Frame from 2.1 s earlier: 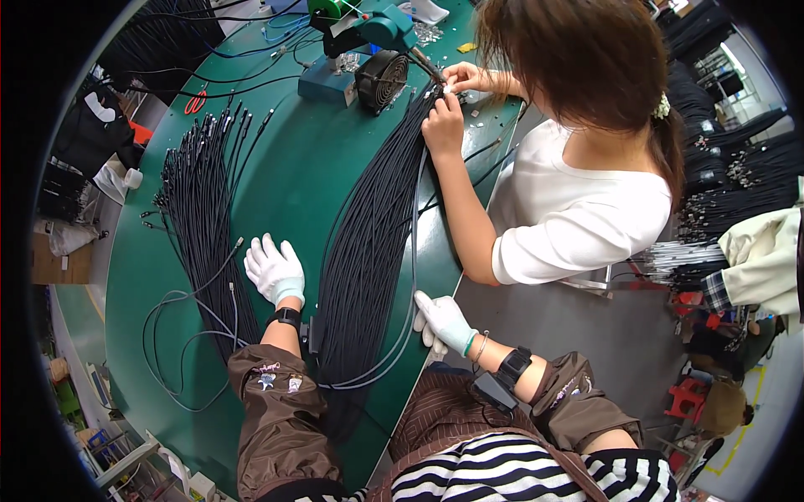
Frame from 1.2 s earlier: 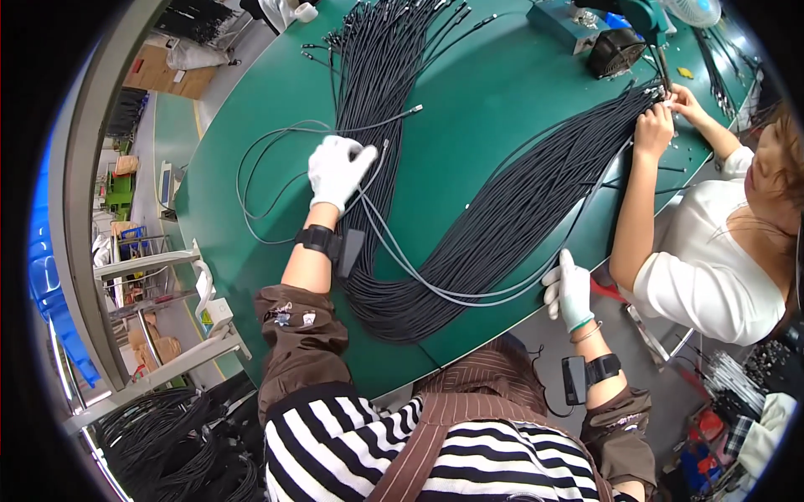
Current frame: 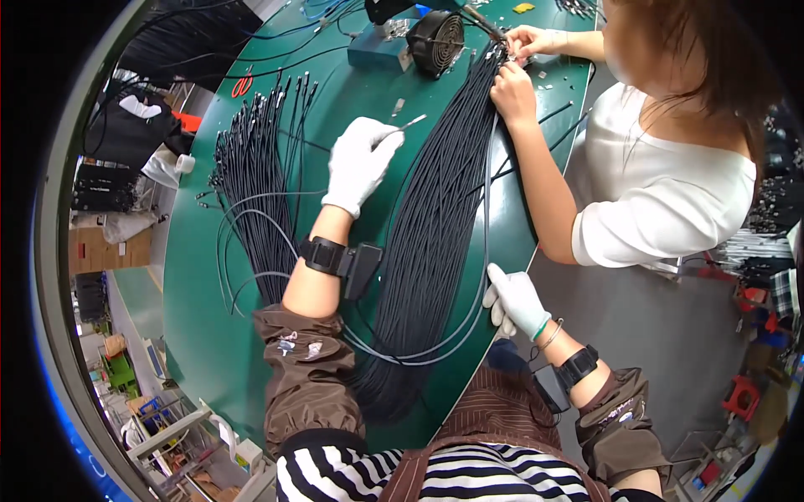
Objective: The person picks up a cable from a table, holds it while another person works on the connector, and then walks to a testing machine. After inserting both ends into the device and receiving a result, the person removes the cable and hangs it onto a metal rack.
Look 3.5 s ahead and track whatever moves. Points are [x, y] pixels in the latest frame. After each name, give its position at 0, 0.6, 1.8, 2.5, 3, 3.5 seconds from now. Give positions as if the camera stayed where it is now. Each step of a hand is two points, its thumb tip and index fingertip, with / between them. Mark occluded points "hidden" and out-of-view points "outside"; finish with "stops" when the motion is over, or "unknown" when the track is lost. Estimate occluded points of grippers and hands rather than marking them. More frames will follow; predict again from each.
grey cable with metal connectors: [295, 193] [349, 182] stops
left hand: [395, 138]/[391, 132] [440, 130]/[446, 134] [437, 141]/[434, 139] [436, 140]/[441, 149] unknown
right hand: [495, 267]/[493, 304] [494, 269]/[491, 307] [457, 138]/[452, 146] [455, 140]/[446, 145] [455, 140]/[446, 145] [452, 142]/[448, 152]

